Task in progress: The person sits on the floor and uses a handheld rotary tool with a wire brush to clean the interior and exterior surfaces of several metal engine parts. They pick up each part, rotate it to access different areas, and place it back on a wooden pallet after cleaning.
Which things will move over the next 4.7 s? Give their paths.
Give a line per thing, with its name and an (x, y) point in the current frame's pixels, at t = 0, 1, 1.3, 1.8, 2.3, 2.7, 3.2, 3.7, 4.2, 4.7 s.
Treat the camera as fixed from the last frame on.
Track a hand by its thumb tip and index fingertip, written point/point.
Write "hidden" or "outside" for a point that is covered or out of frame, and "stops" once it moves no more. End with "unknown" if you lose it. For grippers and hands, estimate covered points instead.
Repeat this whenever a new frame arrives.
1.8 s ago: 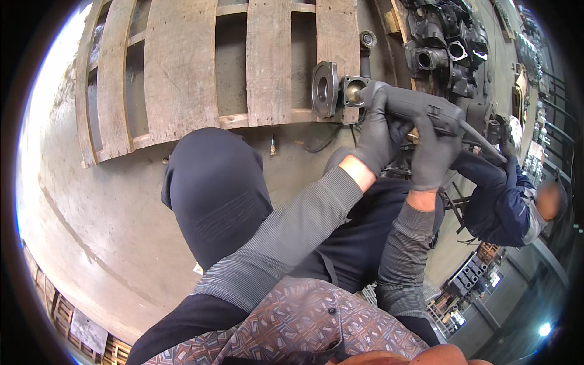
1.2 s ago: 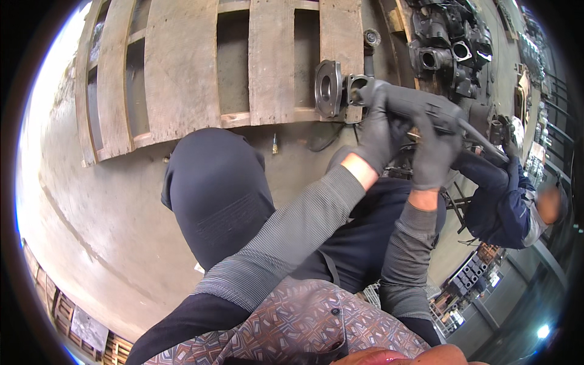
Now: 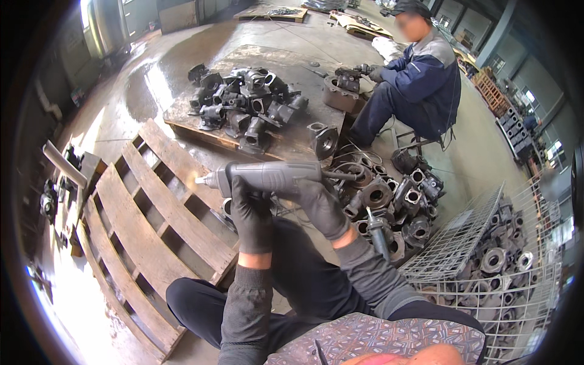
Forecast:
rotary grinder with brass wire brush: (269, 178) (359, 224) (334, 250) (320, 251) (302, 245) (302, 242) hidden hidden hidden hidden
left hand: (234, 181)/(242, 166) (227, 230)/(221, 211) (176, 263)/(175, 252) (178, 253)/(178, 242) (170, 242)/(172, 234) (187, 217)/(183, 209) (190, 221)/(179, 215) (180, 226)/(168, 218) (180, 229)/(169, 221) (182, 230)/(171, 223)
right hand: (305, 185)/(294, 177) (346, 240)/(353, 227) (327, 262)/(333, 250) (317, 263)/(322, 251) (300, 256)/(308, 243) (301, 245)/(310, 240) (231, 216)/(230, 197) (233, 225)/(227, 198) (234, 224)/(226, 199) (231, 205)/(232, 184)

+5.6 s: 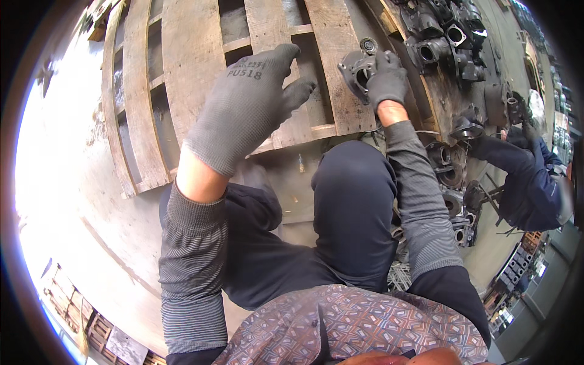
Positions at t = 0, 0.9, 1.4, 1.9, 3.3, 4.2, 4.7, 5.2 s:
gray die grinder with metal bit: (419, 237) (419, 237) (419, 237) (415, 234) (500, 173) (438, 119) (426, 115) (421, 112)
flanged cast metal housing: (363, 75) (344, 88) (347, 89) (349, 86) stops
left hand: (311, 82)/(294, 49) (328, 88)/(319, 65) (318, 81)/(307, 81) (328, 85)/(317, 83) (488, 129)/(492, 142) (401, 106)/(421, 117) (397, 104)/(412, 113) (394, 104)/(410, 111)
right hand: (374, 77)/(377, 57) (353, 94)/(368, 86) (390, 222)/(395, 220) (399, 238)/(407, 241) (493, 184)/(505, 163) (434, 123)/(439, 116) (421, 119)/(430, 109) (416, 116)/(425, 104)

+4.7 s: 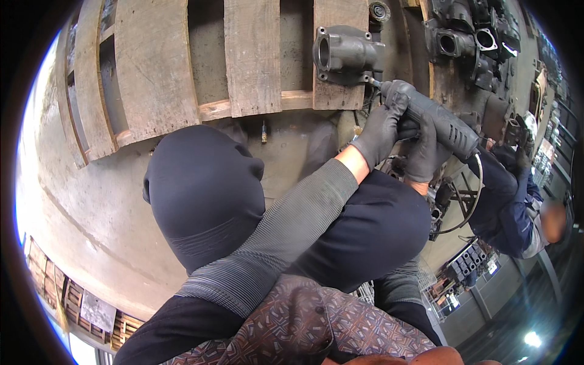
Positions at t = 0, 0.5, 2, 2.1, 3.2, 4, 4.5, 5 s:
gray die grinder with metal bit: (431, 117) (425, 111) (421, 108) (421, 109) (444, 56) (432, 42) (433, 41) (437, 39)
left hand: (399, 93)/(414, 107) (395, 92)/(410, 102) (386, 89)/(402, 99) (386, 89)/(402, 99) (361, 111)/(366, 120) (363, 107)/(367, 116) (363, 109)/(369, 118) (350, 102)/(360, 112)
right hand: (423, 119)/(436, 109) (419, 114)/(433, 102) (406, 108)/(428, 96) (405, 108)/(428, 96) (439, 58)/(451, 51) (421, 44)/(430, 40) (421, 42)/(431, 35) (401, 44)/(415, 31)

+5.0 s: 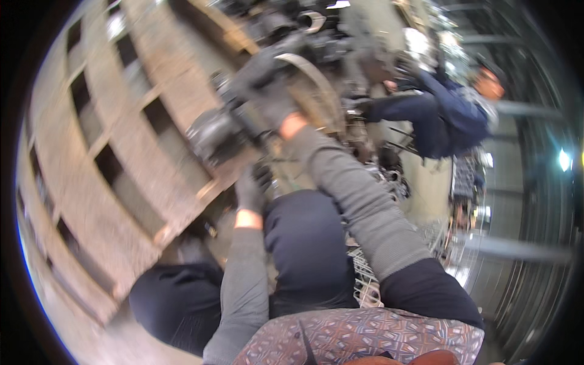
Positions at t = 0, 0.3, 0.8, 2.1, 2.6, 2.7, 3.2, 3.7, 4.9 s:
gray die grinder with metal bit: (255, 73) (260, 62) (217, 86) (204, 101) (209, 100) (210, 100) (282, 108) (269, 151) (262, 155)
left hand: (250, 162)/(262, 163) (251, 160)/(264, 162) (261, 154)/(273, 157) (259, 153)/(267, 155) (255, 156)/(264, 158) (255, 155)/(264, 157) (271, 166)/(278, 167) (280, 181)/(284, 181) (268, 177)/(274, 184)
right hand: (241, 97)/(246, 76) (239, 81)/(251, 64) (211, 99)/(213, 84) (203, 115)/(202, 98) (206, 112)/(205, 93) (209, 110)/(207, 89) (292, 114)/(292, 77) (263, 164)/(269, 128) (251, 172)/(254, 138)

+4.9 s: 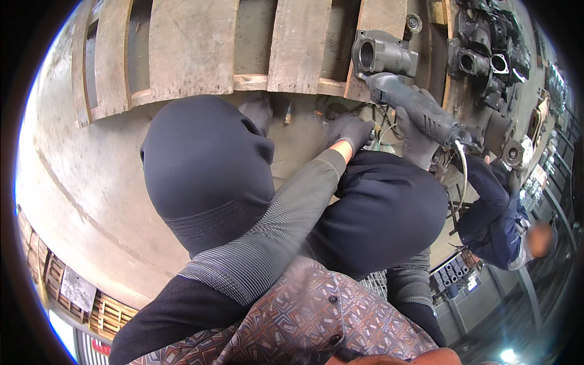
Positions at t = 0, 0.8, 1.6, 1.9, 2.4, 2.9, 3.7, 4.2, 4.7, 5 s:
gray die grinder with metal bit: (415, 108) (450, 151) (442, 160) (431, 158) (409, 175) (374, 233) (370, 217) (367, 215) (366, 216) hidden
left hand: (374, 123)/(371, 132) (389, 129)/(382, 127) (455, 148)/(449, 137) (444, 157)/(439, 138) (429, 157)/(417, 141) (423, 103)/(412, 98) (392, 92)/(392, 99) (383, 102)/(385, 108) (392, 99)/(382, 91) (432, 110)/(420, 84)
right hand: (396, 109)/(421, 90) (448, 163)/(451, 147) (431, 194)/(430, 184) (427, 168)/(432, 152) (413, 179)/(414, 161) (381, 230)/(377, 224) (372, 210)/(374, 215) (365, 208)/(365, 214) (364, 211)/(362, 216) (377, 207)/(376, 205)

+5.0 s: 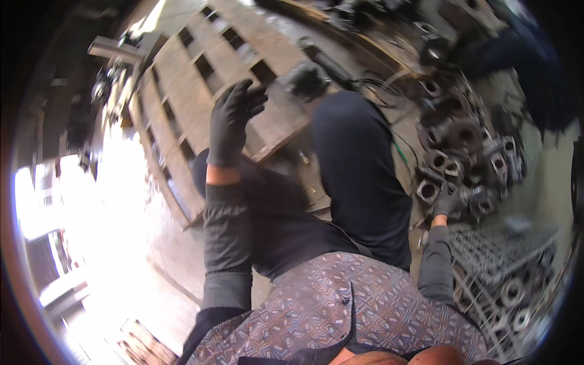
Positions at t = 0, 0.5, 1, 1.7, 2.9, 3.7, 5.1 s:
flanged cast metal housing: (304, 82) (302, 79) (305, 71) outside outside stops
left hand: (238, 87)/(250, 81) (251, 65)/(243, 61) (275, 63)/(266, 58) (290, 55)/(285, 48) (287, 60)/(287, 50) (245, 8)/(235, 9) (250, 14)/(237, 12)
right hand: (442, 179)/(443, 179) (311, 74)/(314, 59) (308, 63)/(307, 54) outside (261, 4)/(261, 2) outside outside

